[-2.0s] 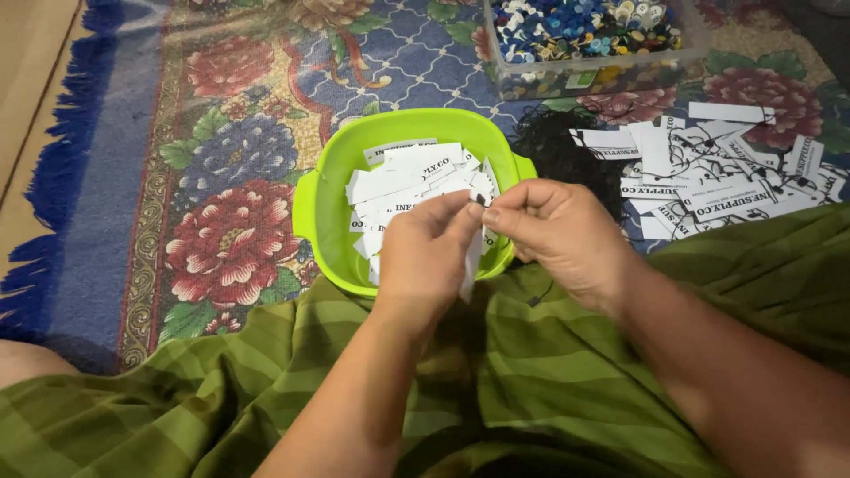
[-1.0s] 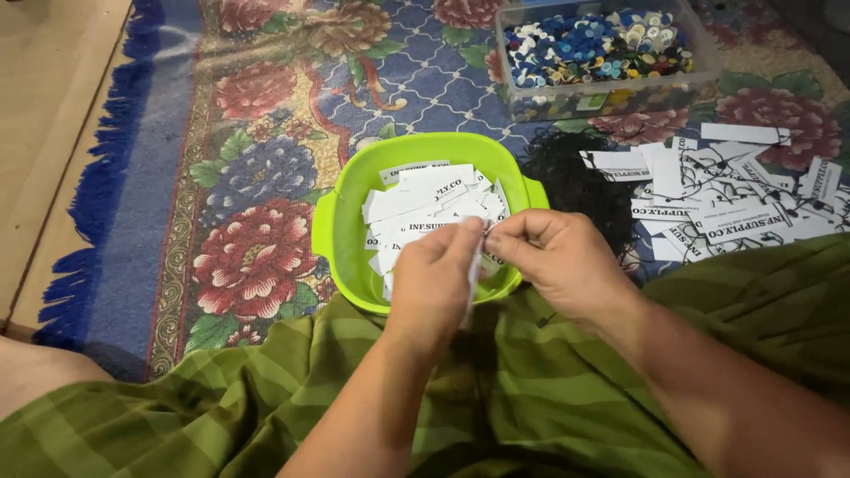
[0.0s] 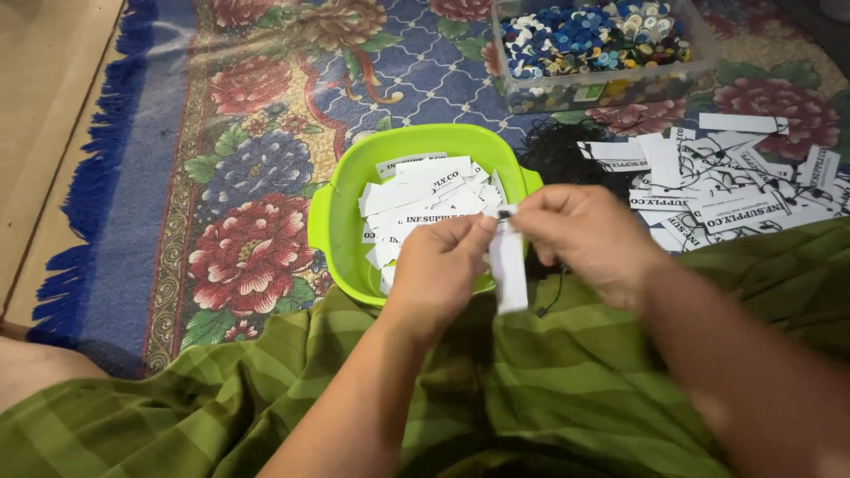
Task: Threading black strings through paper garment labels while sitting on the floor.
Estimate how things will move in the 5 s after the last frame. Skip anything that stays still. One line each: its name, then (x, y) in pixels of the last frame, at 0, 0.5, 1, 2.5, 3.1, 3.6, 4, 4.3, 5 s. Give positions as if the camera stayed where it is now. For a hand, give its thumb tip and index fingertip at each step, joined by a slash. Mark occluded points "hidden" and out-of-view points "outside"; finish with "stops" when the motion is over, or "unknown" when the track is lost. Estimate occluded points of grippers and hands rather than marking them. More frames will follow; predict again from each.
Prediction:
white paper garment label: (509, 263) (599, 177) hidden hidden hidden hidden hidden hidden hidden
black string with plastic fastener: (505, 215) (640, 153) hidden hidden hidden hidden hidden hidden hidden
left hand: (486, 219)/(493, 228) (436, 303)/(417, 246) (424, 290)/(430, 274) (489, 242)/(491, 227) (425, 231)/(434, 232) (547, 261)/(541, 265) (604, 215)/(613, 201) (492, 221)/(475, 187) (418, 267)/(422, 271)
right hand: (516, 215)/(515, 222) (645, 157)/(628, 180) (568, 228)/(567, 209) (500, 236)/(477, 236) (580, 168)/(579, 176) (728, 100)/(712, 99) (707, 99)/(707, 84) (659, 122)/(668, 99) (536, 204)/(528, 201)

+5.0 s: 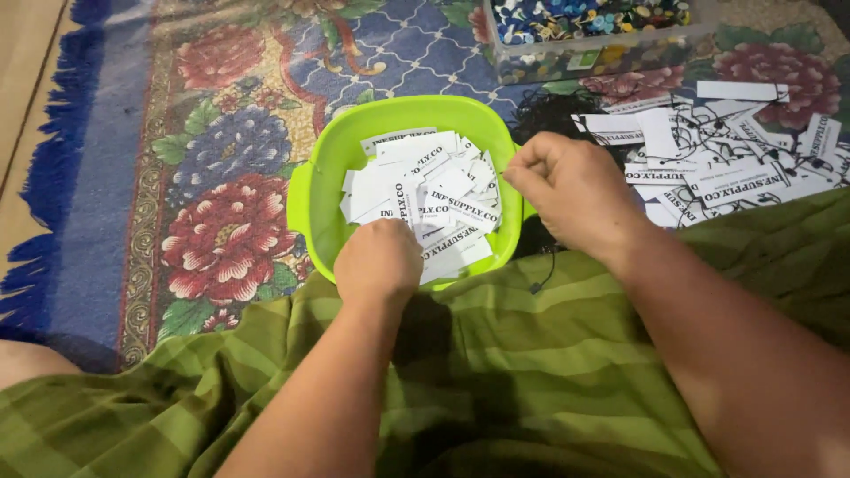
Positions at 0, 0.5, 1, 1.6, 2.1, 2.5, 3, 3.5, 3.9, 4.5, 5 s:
white paper garment label: (402, 208) (447, 204) (470, 177) (475, 212) (467, 205) (454, 168) (462, 184) (474, 249) (502, 237) (418, 242) (429, 238)
black string with plastic fastener: hidden hidden hidden (492, 216) (498, 190) (503, 168) (476, 159) (426, 202) (466, 189) (451, 218) (451, 204)
left hand: (403, 247)/(407, 251) (439, 215)/(436, 194) (431, 211)/(428, 188) (479, 227)/(484, 220) (462, 225)/(465, 184) (450, 182)/(449, 138) (456, 161)/(475, 155) (441, 196)/(445, 202) (460, 185)/(437, 165) (395, 217)/(400, 191) (464, 188)/(452, 192)
right hand: (522, 178)/(514, 175) (467, 218)/(469, 222) (464, 206)/(466, 206) (485, 187)/(475, 178) (488, 181)/(483, 178) (505, 142)/(497, 138) (484, 155)/(487, 161) (462, 195)/(453, 171) (470, 191)/(462, 185) (468, 197)/(464, 196) (457, 216)/(449, 213)

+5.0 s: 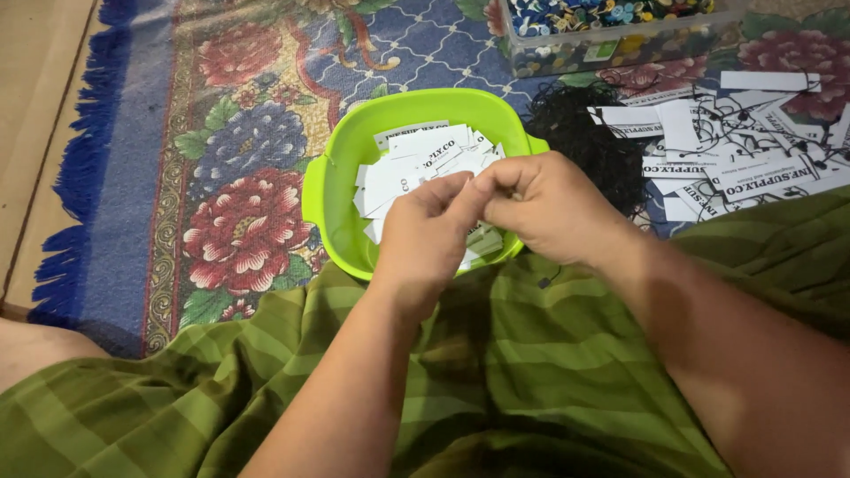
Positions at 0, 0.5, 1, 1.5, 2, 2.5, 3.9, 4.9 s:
white paper garment label: (449, 230) (463, 224) (466, 232) (470, 240) (460, 223) hidden (522, 142) (672, 137)
black string with plastic fastener: (472, 196) (472, 181) (476, 179) (470, 181) (464, 182) hidden hidden hidden
left hand: (484, 179)/(473, 184) (459, 172)/(455, 177) (460, 175)/(466, 176) (474, 173)/(475, 175) (443, 169)/(460, 172) (481, 169)/(481, 176) (451, 175)/(445, 176) (410, 200)/(409, 189)
right hand: (477, 208)/(469, 205) (480, 188)/(472, 184) (477, 182)/(473, 174) (471, 197)/(467, 196) (484, 189)/(477, 185) (466, 200)/(467, 193) (557, 128)/(555, 126) (577, 181)/(577, 169)

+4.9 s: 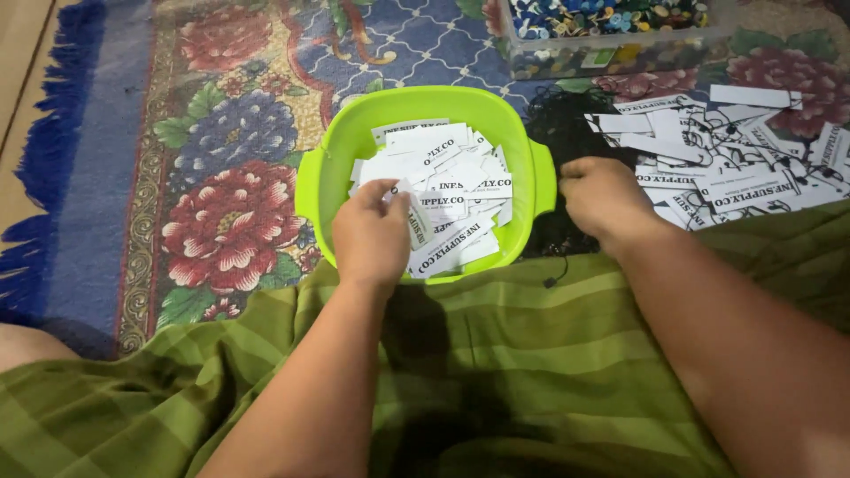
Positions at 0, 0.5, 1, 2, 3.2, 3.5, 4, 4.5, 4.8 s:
white paper garment label: (413, 223) (433, 244) (451, 284) (447, 284) (441, 267) (439, 254) (459, 236) (481, 240) (476, 247)
black string with plastic fastener: hidden hidden (490, 201) (489, 199) (515, 164) (507, 229) (523, 157) (498, 194) (474, 182)
left hand: (399, 199)/(397, 188) (424, 217)/(427, 200) (485, 186)/(490, 193) (469, 200)/(472, 206) (440, 207)/(423, 187) (399, 182)/(411, 174) (400, 158)/(410, 142) (472, 199)/(459, 190) (480, 212)/(481, 201)
right hand: (564, 186)/(563, 174) (582, 138)/(581, 121) (502, 195)/(473, 174) (493, 180)/(494, 152) (560, 121)/(574, 129) (482, 204)/(470, 188) (465, 221)/(455, 203) (496, 191)/(483, 172) (496, 191)/(483, 173)

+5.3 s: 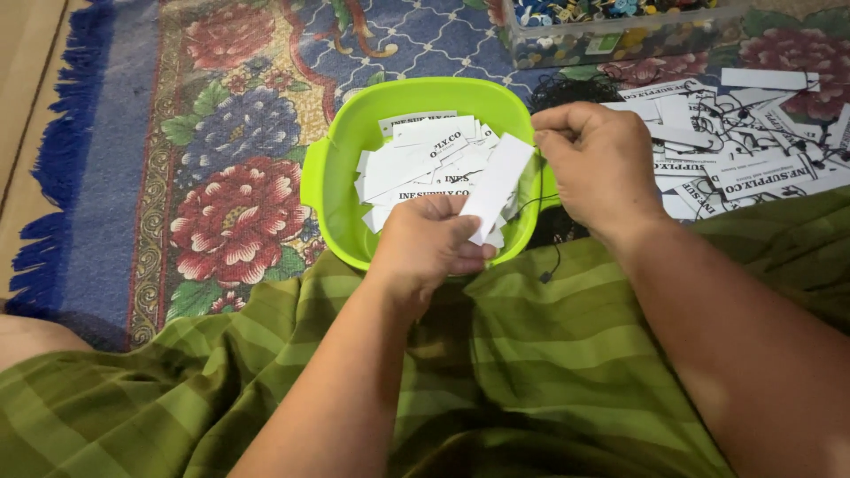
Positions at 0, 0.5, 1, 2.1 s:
white paper garment label: (495, 189) (490, 153) (481, 159) (446, 238)
black string with plastic fastener: (534, 200) (498, 222) (494, 223) (490, 180)
left hand: (474, 219)/(475, 212) (451, 189)/(461, 190) (462, 206)/(469, 198) (428, 210)/(431, 198)
right hand: (544, 144)/(533, 127) (478, 203)/(474, 193) (475, 210)/(468, 193) (555, 113)/(560, 125)

